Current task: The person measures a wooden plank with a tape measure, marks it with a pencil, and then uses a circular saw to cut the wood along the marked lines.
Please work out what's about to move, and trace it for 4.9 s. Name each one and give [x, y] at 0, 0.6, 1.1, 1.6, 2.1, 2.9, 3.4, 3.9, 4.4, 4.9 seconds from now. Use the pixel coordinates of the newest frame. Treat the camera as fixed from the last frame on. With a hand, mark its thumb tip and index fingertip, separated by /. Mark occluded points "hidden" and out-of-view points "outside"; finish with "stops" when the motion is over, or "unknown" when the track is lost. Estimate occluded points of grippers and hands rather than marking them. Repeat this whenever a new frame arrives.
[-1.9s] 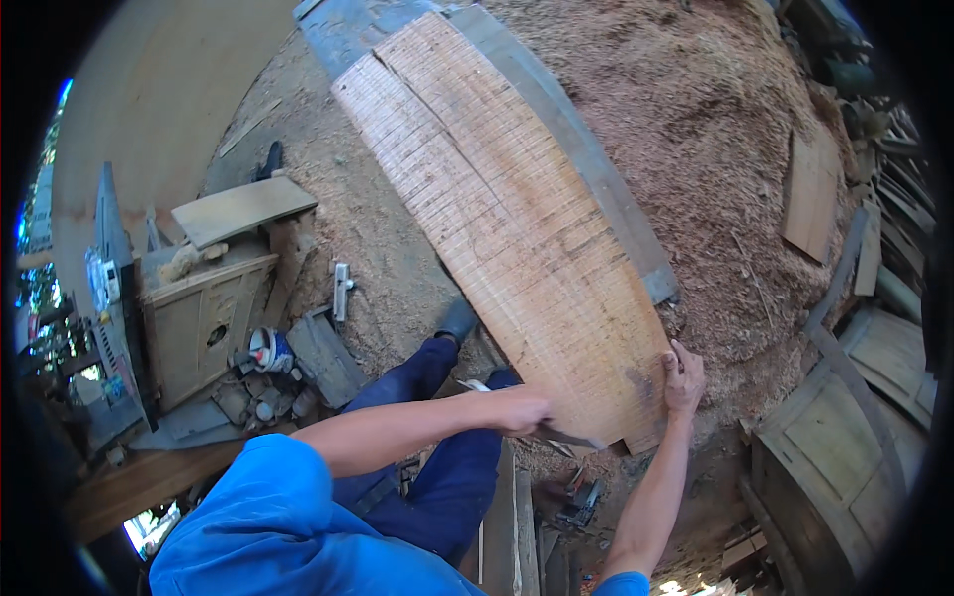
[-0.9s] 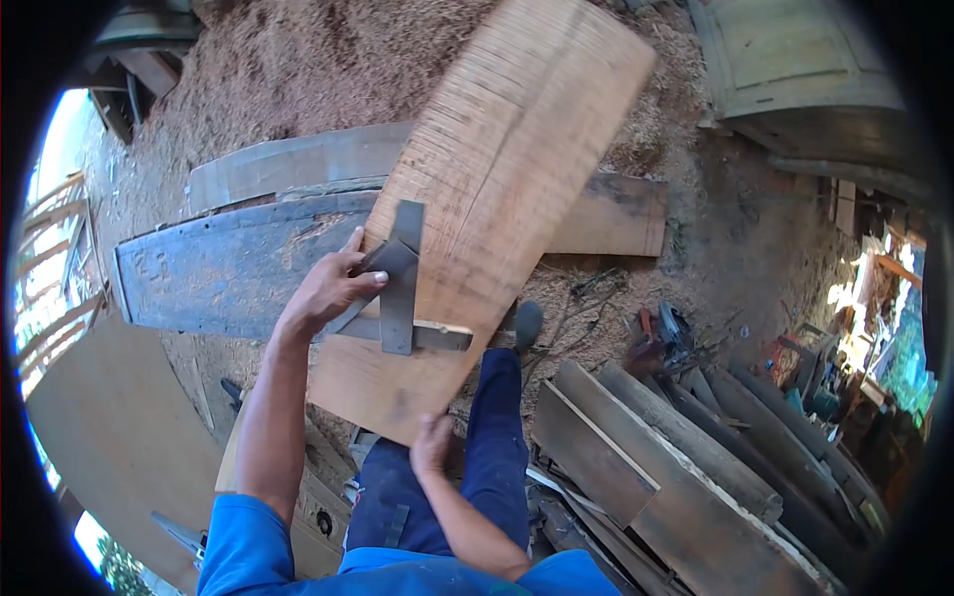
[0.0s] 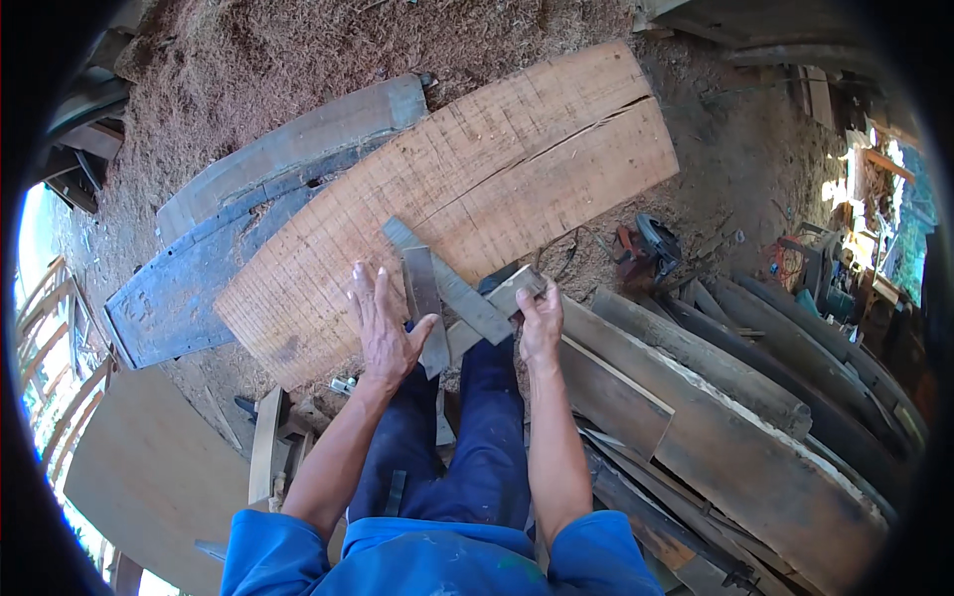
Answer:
cracked wooden plank: [455, 201] [449, 202] [455, 199] [445, 199] [442, 202] [438, 206] [436, 209] [438, 208] [446, 211] [447, 212]
wooden guide square: [455, 298] [463, 271] [467, 266] [459, 264] [459, 259] [460, 253] [465, 254] [472, 253] [431, 278] [425, 281]
orange pencil: hidden hidden hidden hidden hidden [459, 185] [451, 171] [504, 267] [587, 294] hidden
left hand: [429, 315]/[387, 273] [445, 298]/[416, 239] [454, 285]/[427, 231] [450, 285]/[422, 233] unknown
right hand: [515, 289]/[530, 270] [524, 270]/[538, 247] [535, 264]/[548, 238] [585, 272]/[611, 248] unknown

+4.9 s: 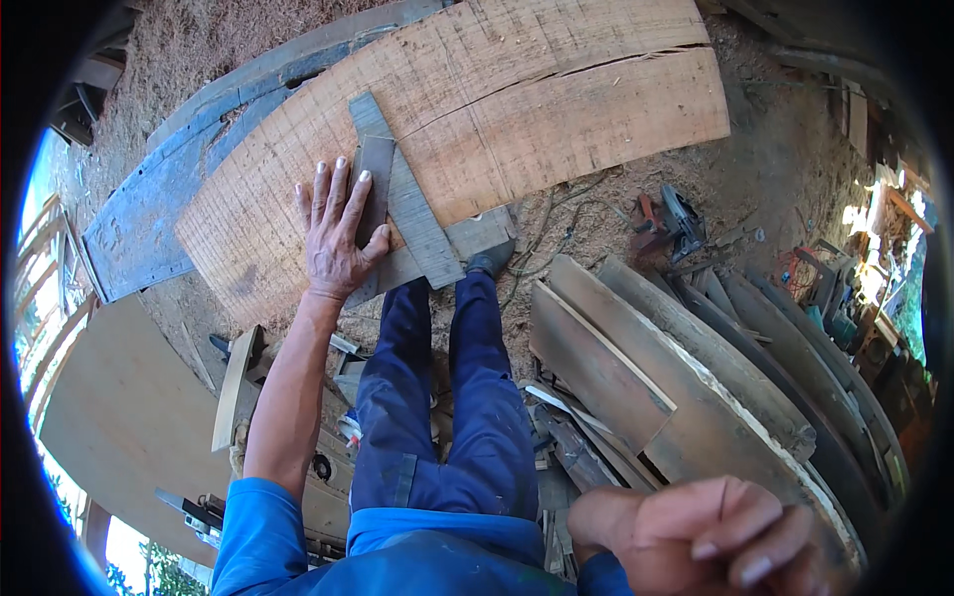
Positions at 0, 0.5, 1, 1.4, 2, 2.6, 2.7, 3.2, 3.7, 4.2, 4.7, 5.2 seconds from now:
cracked wooden plank: [447, 131] [441, 132] [458, 111] [458, 101] [464, 99] [440, 113] [439, 105] [484, 106] [428, 105] [400, 62] [393, 78] [399, 81]
wooden guide square: [410, 212] [408, 212] [444, 174] [453, 166] [452, 164] [422, 169] [439, 160] [440, 161] [481, 160] [481, 143] [477, 153] [458, 158]
left hand: [385, 228]/[366, 174] [387, 228]/[366, 177] [419, 196]/[411, 137] [426, 181]/[426, 118] [423, 180]/[423, 118] [410, 191]/[396, 134] [413, 189]/[401, 129] [419, 185]/[408, 122] [462, 160]/[459, 102] [168, 334]/[142, 315] [184, 487]/[154, 477] unknown

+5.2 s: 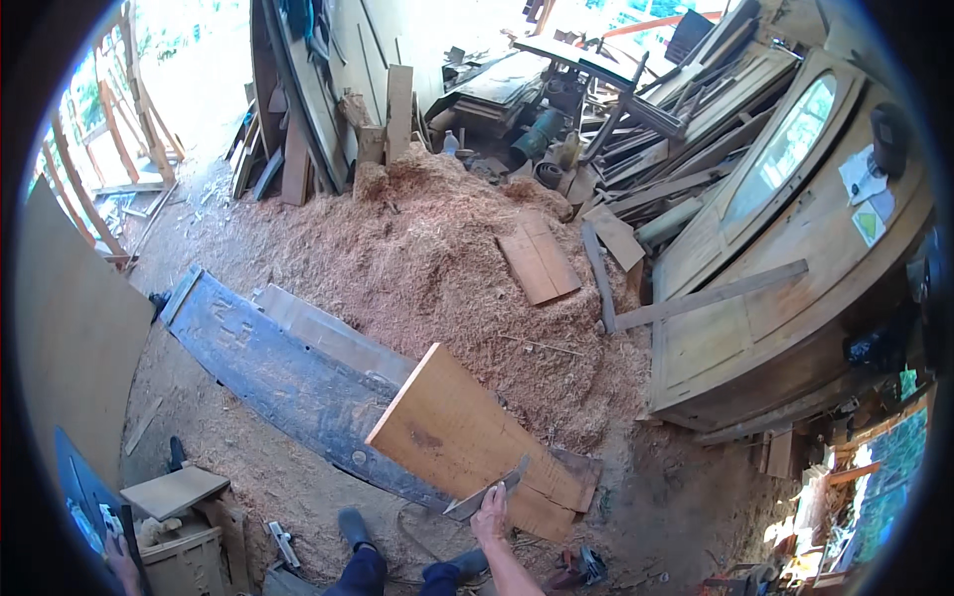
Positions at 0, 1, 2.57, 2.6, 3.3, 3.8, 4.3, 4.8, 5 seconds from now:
cracked wooden plank: [474, 444] [476, 442] [471, 435] [471, 442] [494, 455] [496, 460] [473, 455] [496, 463] [503, 468]
wooden guide square: [483, 495] [478, 490] [431, 464] [430, 475] [431, 480] [435, 471] [432, 468] [423, 473] [426, 473]
tape measure: hidden [460, 424] [424, 425] [423, 431] [417, 430] [545, 458] [510, 433] [551, 477] [580, 484]
right hand: [483, 505]/[496, 484] [476, 502]/[487, 482] [420, 438]/[432, 413] [416, 439]/[427, 413] [421, 444]/[422, 434] [537, 462]/[534, 455] [507, 434]/[509, 433] [544, 480]/[546, 480] [572, 488]/[578, 488]

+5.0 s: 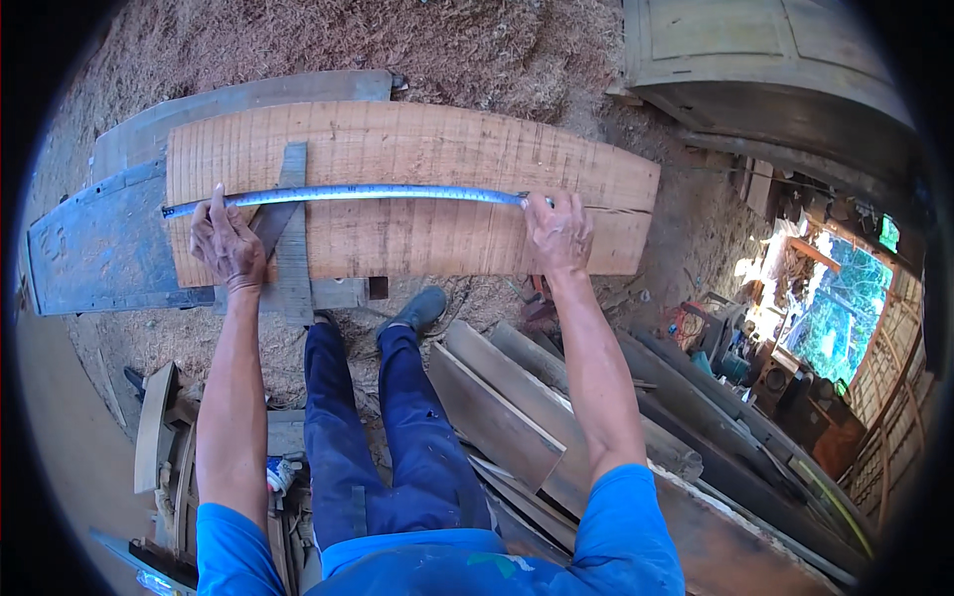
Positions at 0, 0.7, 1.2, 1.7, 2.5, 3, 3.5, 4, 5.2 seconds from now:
cracked wooden plank: [405, 191] [412, 190] [408, 192] [373, 189] [313, 198] [370, 172] [381, 232] [368, 183] [440, 235]
wooden guide square: [288, 250] [274, 245] [275, 248] [272, 258] [313, 261] [318, 213] [304, 225] [287, 240] [376, 253]
tape measure: [540, 203] [545, 207] [536, 208] [515, 198] [189, 196] [86, 432] hidden hidden hidden
left hand: [231, 204]/[216, 184] [222, 206]/[212, 189] [222, 207]/[211, 191] [230, 216]/[217, 203] [307, 198]/[283, 183] [312, 159]/[301, 126] [302, 162]/[288, 142] [280, 236]/[261, 190] [344, 246]/[342, 178]
right hand: [527, 206]/[536, 204] [528, 210]/[536, 208] [518, 216]/[526, 213] [520, 208]/[526, 201] [177, 217]/[191, 189] [87, 445]/[83, 420] [114, 539]/[108, 535] [319, 332]/[327, 330] [442, 277]/[451, 258]

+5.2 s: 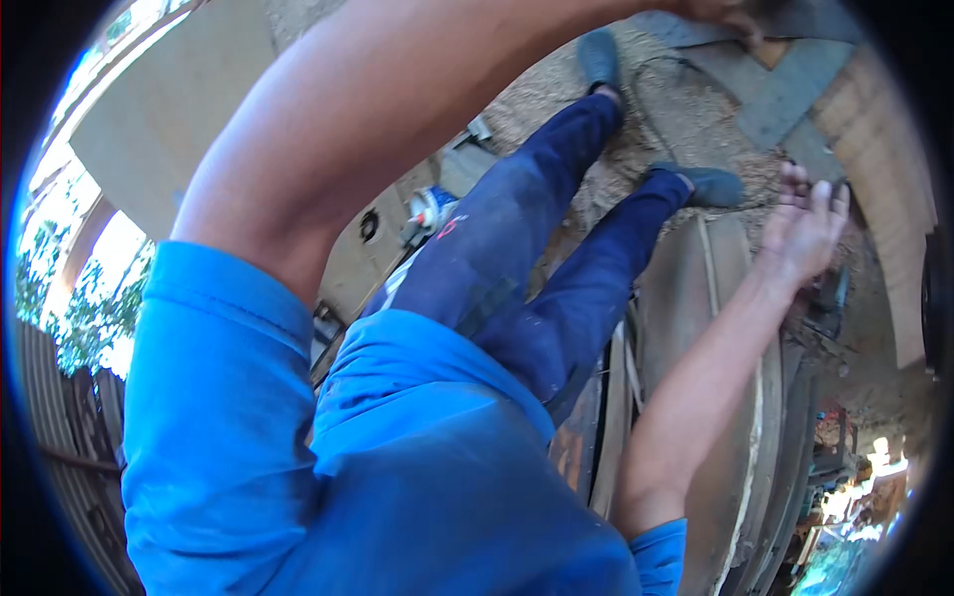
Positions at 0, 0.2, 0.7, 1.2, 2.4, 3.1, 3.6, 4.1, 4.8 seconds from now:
cracked wooden plank: [876, 156] [867, 117] [858, 84] [871, 109] [867, 107] [887, 125] [852, 91] [855, 102] [831, 82]
wooden guide square: [783, 89] [776, 84] [784, 67] [802, 86] [801, 84] [784, 72] [784, 66] [755, 43] [755, 50]
left hand: [759, 46]/outside [733, 43]/outside [725, 63]/outside [754, 65]/outside [757, 73]/outside [748, 66]/outside [724, 49]/outside [731, 51]/outside [739, 61]/outside
right hand: [820, 184]/[833, 176] [806, 180]/[824, 174] [815, 193]/[820, 176] [822, 207]/[825, 191] [824, 205]/[827, 189] [889, 256]/[887, 249] [831, 198]/[830, 176] [808, 216]/[801, 207] [811, 257]/[826, 249]

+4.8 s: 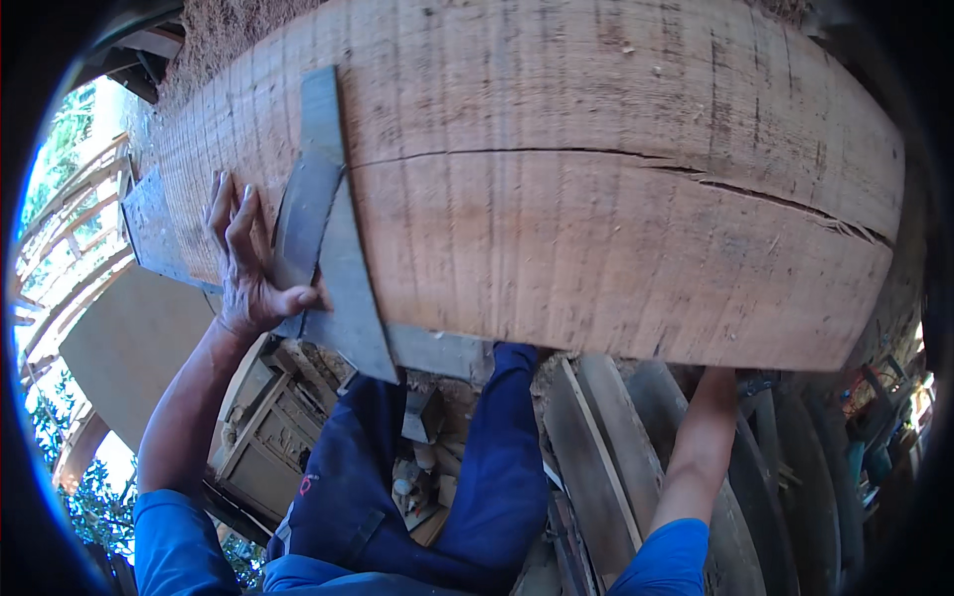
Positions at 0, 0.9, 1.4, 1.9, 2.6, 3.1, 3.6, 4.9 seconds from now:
cracked wooden plank: [477, 164] [407, 162] [430, 155] [437, 151] [448, 152] [425, 153] [416, 152] [443, 152]
wooden guide square: [335, 261] [386, 241] [384, 233] [379, 239] [372, 233] [370, 235] [370, 238] [372, 210]
red circular saw: hidden [463, 528] [361, 572] [313, 548] [304, 569] [301, 527] [271, 504] [174, 464]
left hand: [320, 293]/[251, 184] [355, 258]/[288, 164] [353, 251]/[287, 159] [348, 257]/[283, 166] [347, 252]/[287, 162] [351, 265]/[291, 166] [351, 267]/[293, 169] [335, 245]/[299, 179]
right hand: [704, 310]/[718, 287] [491, 540]/[499, 531] [403, 548]/[433, 537] [378, 518]/[403, 498] [366, 514]/[396, 495] [374, 509]/[390, 501] [362, 496]/[377, 487] [326, 455]/[342, 445]

